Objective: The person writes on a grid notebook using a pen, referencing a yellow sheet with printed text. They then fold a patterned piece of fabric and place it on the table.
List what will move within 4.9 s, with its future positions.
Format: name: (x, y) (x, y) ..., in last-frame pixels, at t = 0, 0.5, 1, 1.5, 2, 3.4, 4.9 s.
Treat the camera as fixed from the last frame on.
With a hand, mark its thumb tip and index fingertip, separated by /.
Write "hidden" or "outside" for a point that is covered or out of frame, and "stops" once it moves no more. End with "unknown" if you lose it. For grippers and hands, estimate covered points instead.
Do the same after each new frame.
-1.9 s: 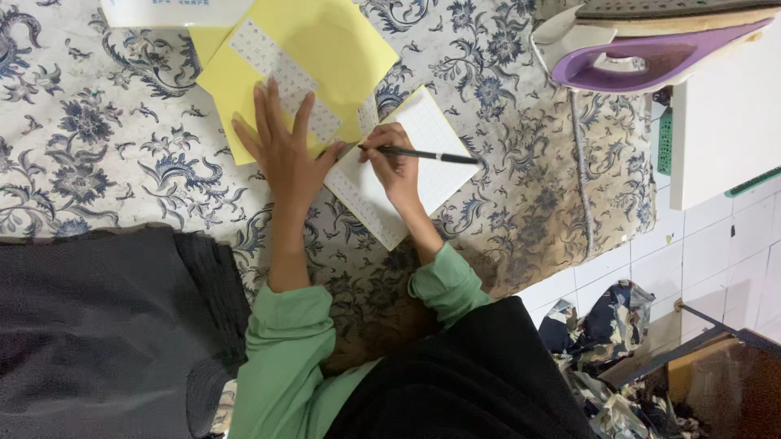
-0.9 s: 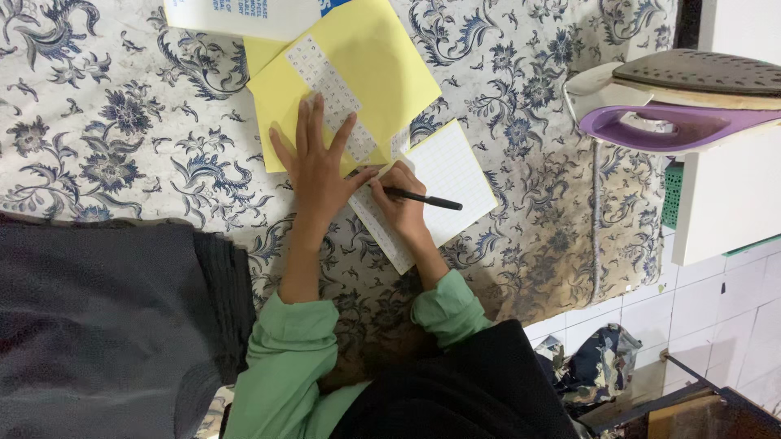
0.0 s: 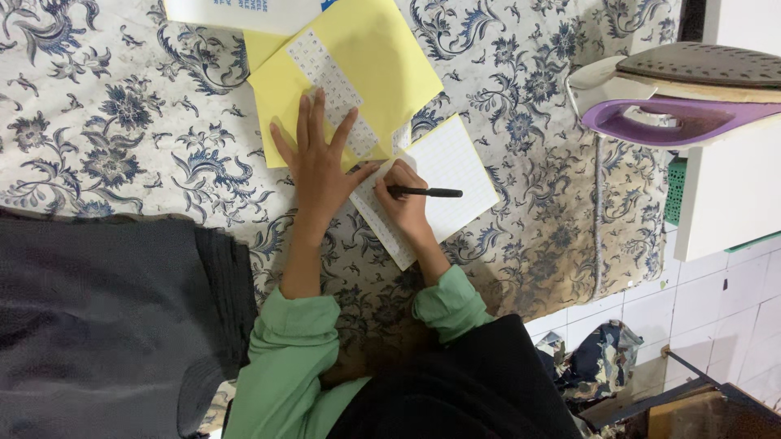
black pen: (421, 191) (448, 214) (427, 219) (431, 221) (437, 219) (441, 217) (447, 200)
right hand: (379, 181)/(393, 192) (401, 198)/(406, 198) (385, 198)/(399, 207) (389, 199)/(404, 210) (394, 201)/(410, 211) (407, 200)/(415, 196) (411, 191)/(422, 202)

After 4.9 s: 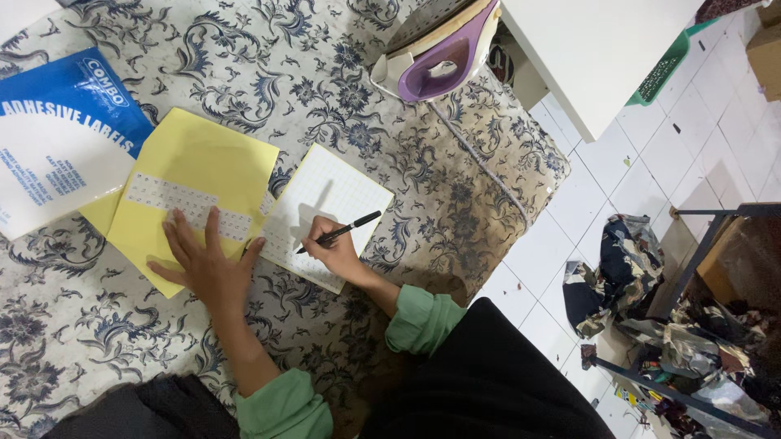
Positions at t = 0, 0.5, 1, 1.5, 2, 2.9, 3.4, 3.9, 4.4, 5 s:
black pen: (339, 232) (340, 239) (339, 242) (346, 243) (346, 248) (346, 251) (352, 248) (352, 250) (358, 249) (359, 249)
right hand: (304, 242)/(318, 246) (305, 243)/(320, 249) (301, 241)/(315, 249) (307, 241)/(318, 250) (306, 245)/(321, 253) (306, 247)/(322, 256) (313, 247)/(325, 256) (316, 250)/(329, 258) stops

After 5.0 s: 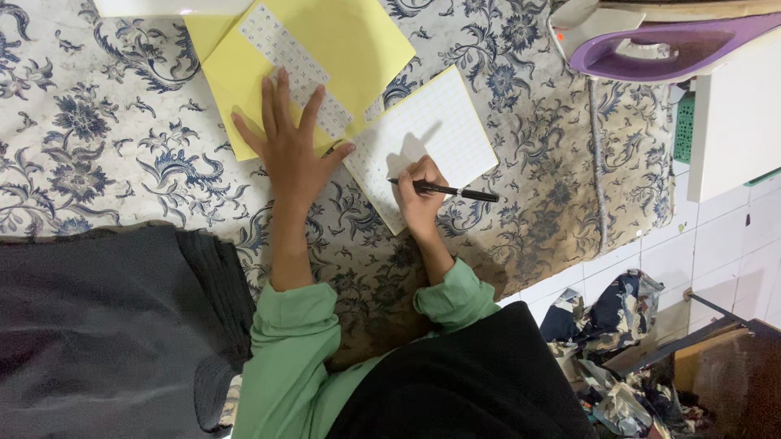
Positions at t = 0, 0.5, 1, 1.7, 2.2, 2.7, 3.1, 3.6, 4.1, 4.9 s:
black pen: (444, 189) (443, 187) (455, 213) (440, 212) (443, 215) (454, 214) (449, 223) (450, 224) (450, 224) (449, 231)
right hand: (404, 172)/(416, 188) (403, 174)/(417, 188) (414, 192)/(422, 206) (402, 191)/(414, 205) (404, 193)/(416, 210) (413, 195)/(420, 208) (409, 200)/(421, 215) (412, 202)/(424, 218) (413, 202)/(427, 217) (412, 210)/(424, 225)

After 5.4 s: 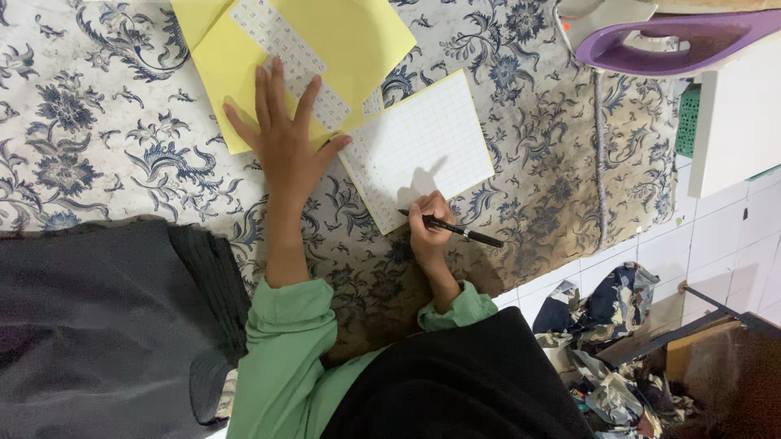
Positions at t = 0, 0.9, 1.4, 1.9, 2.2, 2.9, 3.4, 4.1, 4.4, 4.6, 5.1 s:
black pen: (450, 227) (452, 234) (455, 233) (455, 234) (456, 234) (425, 179) (441, 204) (424, 179) (419, 177) (421, 179) (445, 199)
white grid label sheet: (419, 151) (419, 151) (419, 151) (419, 151) (419, 151) (419, 149) (411, 193) stops
left hand: (352, 142)/(320, 82) (353, 143)/(319, 80) (352, 139)/(319, 78) (353, 140)/(320, 78) (353, 139)/(319, 78) (353, 142)/(320, 79) (355, 147)/(322, 80) (365, 179)/(332, 88) stops
right hand: (414, 204)/(428, 219) (415, 208)/(426, 224) (416, 210)/(432, 229) (417, 211)/(430, 228) (418, 211)/(430, 228) (403, 172)/(414, 145) (419, 187)/(415, 169) (378, 177)/(380, 176) (376, 176)/(379, 176) (377, 177)/(379, 176) (396, 182)/(396, 178)

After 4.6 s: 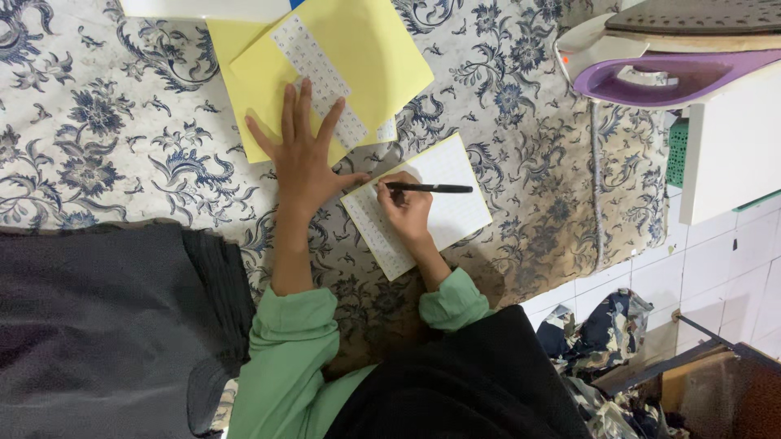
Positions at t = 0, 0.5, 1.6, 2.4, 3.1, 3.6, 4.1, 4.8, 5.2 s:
black pen: (423, 188) (446, 208) (424, 221) (428, 224) (448, 229) (440, 220) (434, 228) (427, 228) (425, 229)
right hand: (381, 185)/(383, 184) (400, 190)/(400, 186) (390, 194)/(401, 203) (392, 199)/(404, 207) (407, 203)/(416, 212) (402, 196)/(408, 203) (399, 205)/(409, 213) stops

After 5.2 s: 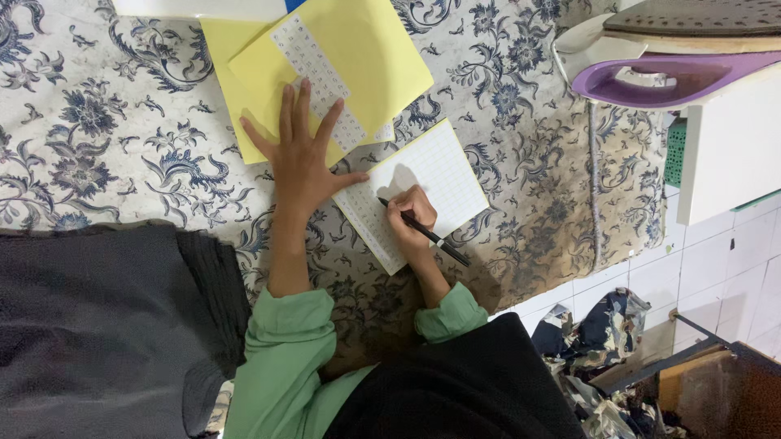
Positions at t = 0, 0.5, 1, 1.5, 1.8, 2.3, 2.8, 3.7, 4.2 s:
right hand: (391, 204)/(405, 214) (395, 208)/(406, 220) (392, 209)/(405, 219) (394, 207)/(407, 217) (395, 205)/(407, 218) (402, 212)/(412, 223) (394, 212)/(406, 224) (401, 214)/(412, 226) (403, 213)/(416, 226)

